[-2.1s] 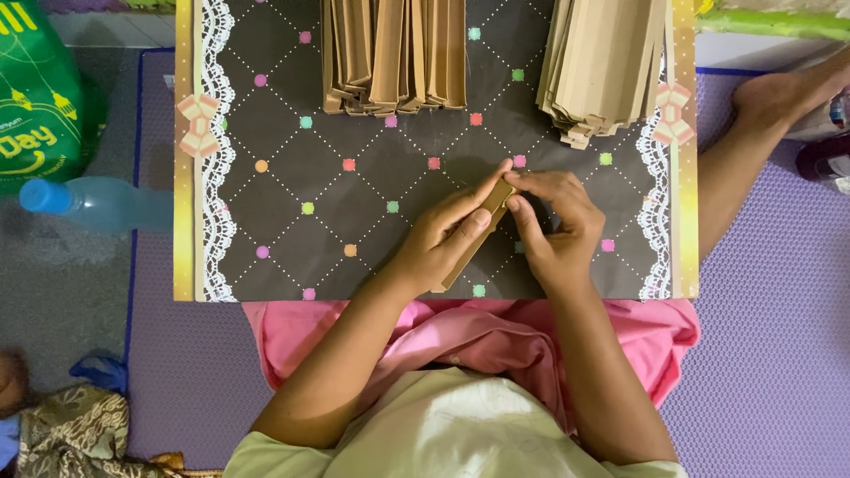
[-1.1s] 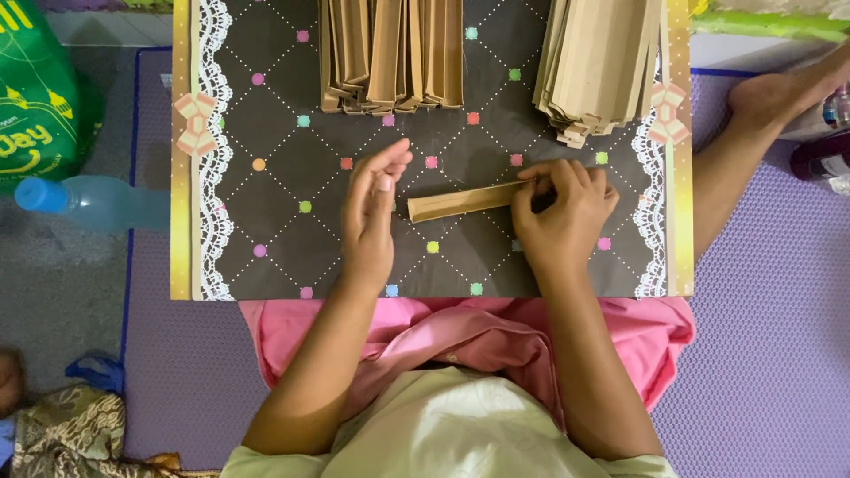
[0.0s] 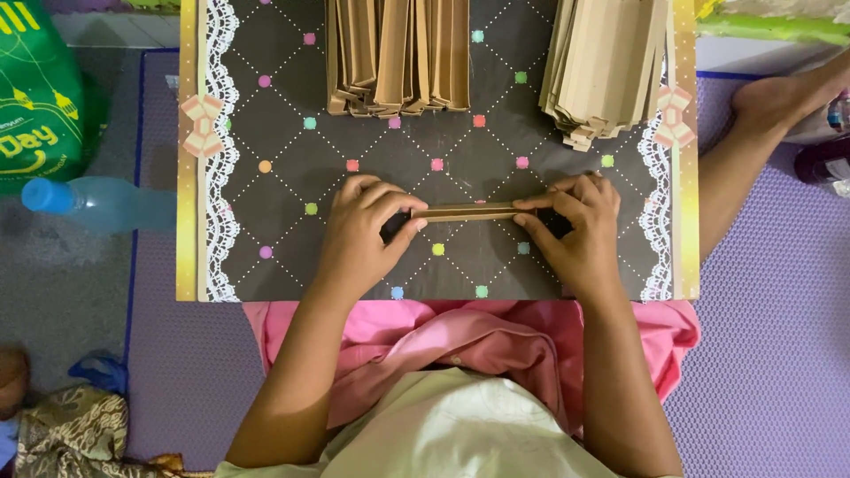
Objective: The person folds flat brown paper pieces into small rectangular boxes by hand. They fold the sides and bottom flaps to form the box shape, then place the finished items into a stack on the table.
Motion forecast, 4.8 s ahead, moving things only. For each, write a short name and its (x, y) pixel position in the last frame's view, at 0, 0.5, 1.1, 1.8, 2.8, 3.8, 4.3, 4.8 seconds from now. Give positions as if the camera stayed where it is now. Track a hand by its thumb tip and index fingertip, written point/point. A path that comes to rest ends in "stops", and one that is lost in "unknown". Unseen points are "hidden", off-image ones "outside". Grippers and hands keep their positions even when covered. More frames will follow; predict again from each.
narrow brown paper box: (470, 211) (469, 211) (449, 206) (487, 49) (461, 39) stops
brown paper box blank with end tabs: (610, 54) (610, 54) (610, 54) (610, 54) (607, 53) (522, 127) (474, 232) (480, 235)
left hand: (422, 219)/(424, 205) (420, 213)/(423, 205) (400, 198)/(405, 159) (405, 203)/(397, 147) (402, 200)/(398, 155) (394, 203)/(398, 163) (529, 279)/(525, 193) (484, 245)/(472, 185)
right hand: (517, 217)/(522, 204) (516, 215)/(518, 207) (505, 238)/(501, 232) (488, 121)/(495, 120) (616, 131)/(583, 106) (602, 182)/(583, 193) (585, 250)/(596, 191) (481, 256)/(479, 197)

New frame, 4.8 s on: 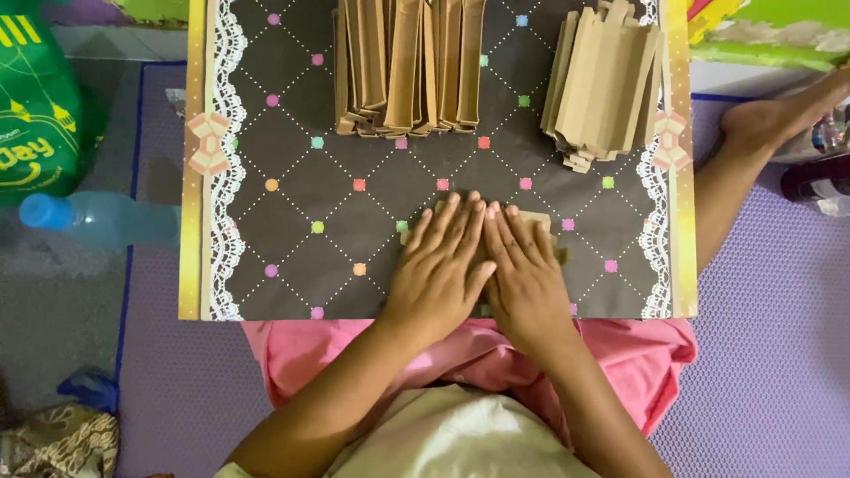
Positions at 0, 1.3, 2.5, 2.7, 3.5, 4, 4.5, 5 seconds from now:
brown paper box blank with end tabs: (486, 252) (489, 241) (474, 262) (472, 260) (477, 223) (476, 227) (480, 237) (481, 246)
left hand: (492, 264)/(480, 204) (466, 305)/(472, 247) (458, 297)/(468, 271) (465, 300)/(471, 268) (441, 226)/(453, 190) (442, 236)/(463, 203) (463, 240)/(460, 210) (463, 249)/(465, 239)
right hand: (488, 273)/(487, 216) (503, 294)/(503, 245) (469, 308)/(475, 272) (470, 305)/(473, 266) (491, 240)/(485, 241) (494, 243)/(484, 229) (461, 279)/(482, 231) (463, 276)/(478, 235)

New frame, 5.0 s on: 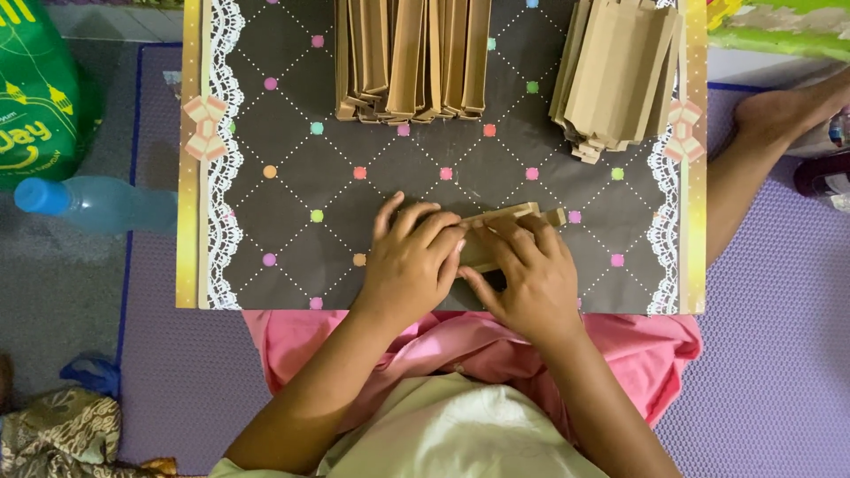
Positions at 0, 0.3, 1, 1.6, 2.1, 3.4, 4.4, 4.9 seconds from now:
brown paper box blank with end tabs: (481, 239) (479, 244) (470, 246) (476, 254) (468, 255) (469, 276) (473, 278) (504, 269)
left hand: (462, 241)/(464, 231) (454, 249)/(460, 232) (431, 239)/(438, 211) (422, 259)/(439, 247) (437, 263)/(441, 234) (441, 279)/(448, 259) (436, 297)/(452, 266) (465, 267)/(480, 246)
right hand: (462, 269)/(478, 227) (472, 259)/(481, 229) (499, 230)/(501, 212) (521, 256)/(510, 250) (495, 254)/(497, 228) (503, 278)/(494, 262) (487, 304)/(487, 267) (535, 247)/(565, 210)

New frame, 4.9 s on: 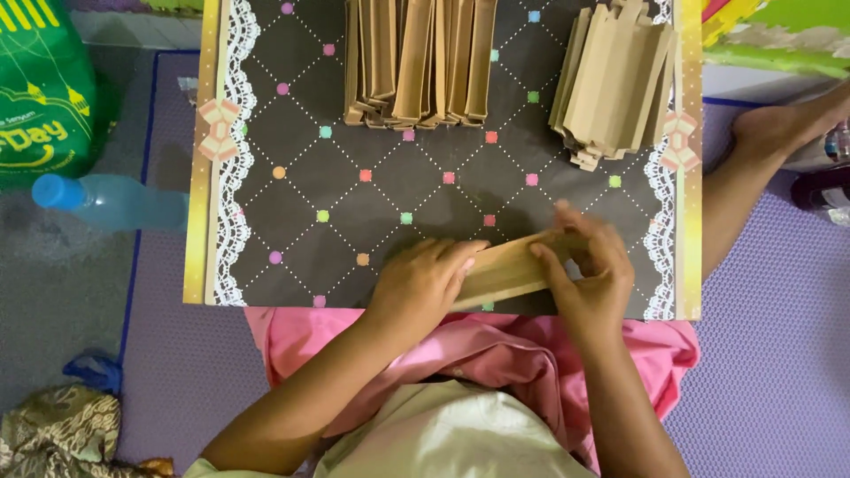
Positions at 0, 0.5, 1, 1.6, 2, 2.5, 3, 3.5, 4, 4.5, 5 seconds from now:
brown paper box blank with end tabs: (505, 270) (505, 219) (503, 227) (494, 241) (491, 241) (489, 247) (488, 256) (478, 261) (475, 268) stops
left hand: (466, 267)/(481, 247) (491, 235)/(482, 203) (492, 248)/(491, 187) (487, 236)/(487, 182) (488, 227)/(482, 164) (481, 227)/(484, 177) (481, 235)/(492, 176) (471, 233)/(481, 207) (471, 236)/(481, 204) (474, 237)/(477, 208) (472, 239)/(483, 220)
right hand: (534, 249)/(564, 213) (515, 237)/(548, 197) (506, 228)/(533, 193) (498, 241)/(518, 181) (496, 237)/(513, 178) (496, 220)/(494, 182) (507, 203)/(526, 157) (503, 209)/(501, 197) (503, 231)/(491, 224) (504, 239)/(526, 182) (498, 238)/(497, 223)

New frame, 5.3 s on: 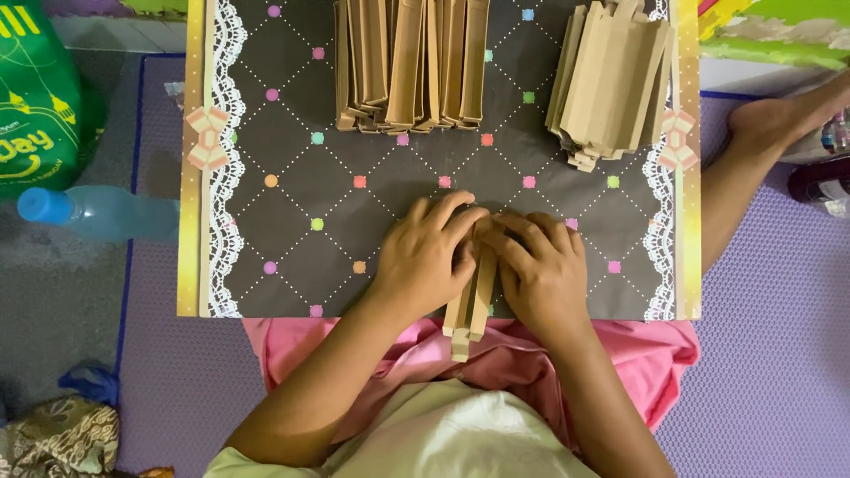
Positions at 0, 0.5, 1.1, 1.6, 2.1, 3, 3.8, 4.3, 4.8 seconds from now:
brown paper box blank with end tabs: (474, 279) (475, 278) (476, 274) (483, 219) (482, 237) (471, 267) stops
left hand: (465, 248)/(480, 216) (466, 250)/(479, 210) (470, 250)/(482, 199) (408, 200)/(409, 157) (441, 223)/(430, 202) (451, 216)/(448, 219) (442, 229)/(461, 206) (443, 225)/(457, 203) (443, 223)/(462, 193)
right hand: (498, 243)/(486, 236) (504, 242)/(485, 226) (504, 237)/(486, 210) (519, 223)/(560, 215) (478, 267)/(489, 236) (475, 246)/(483, 213) (470, 248)/(484, 223) (470, 242)/(473, 220) (472, 239)/(471, 207)

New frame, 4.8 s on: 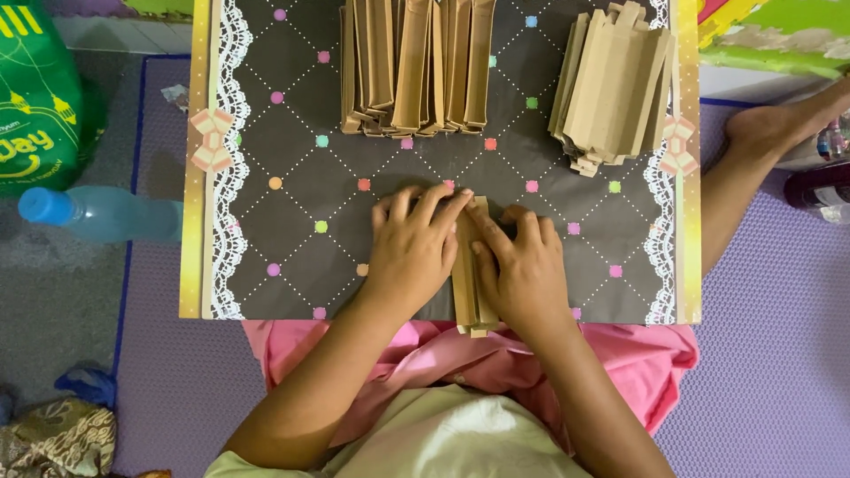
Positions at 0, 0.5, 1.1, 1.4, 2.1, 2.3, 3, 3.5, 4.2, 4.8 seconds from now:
brown paper box blank with end tabs: (474, 268) (472, 267) (462, 270) (481, 237) (521, 239) (511, 248) (511, 259) (499, 260) (495, 261) (510, 244)
left hand: (448, 226)/(467, 197) (446, 227)/(456, 171) (461, 240)/(429, 166) (475, 254)/(473, 214) (501, 252)/(526, 223) (507, 254)/(518, 213) (505, 257)/(522, 229) (502, 257)/(519, 243) (497, 255)/(517, 241) (474, 248)/(523, 224)
right hand: (477, 242)/(476, 211) (476, 242)/(471, 211) (465, 195)/(481, 189) (536, 185)/(542, 175) (552, 227)/(593, 178) (550, 221)/(587, 194) (559, 214)/(569, 208) (544, 220)/(550, 189) (538, 219)/(543, 203) (562, 218)/(568, 209)

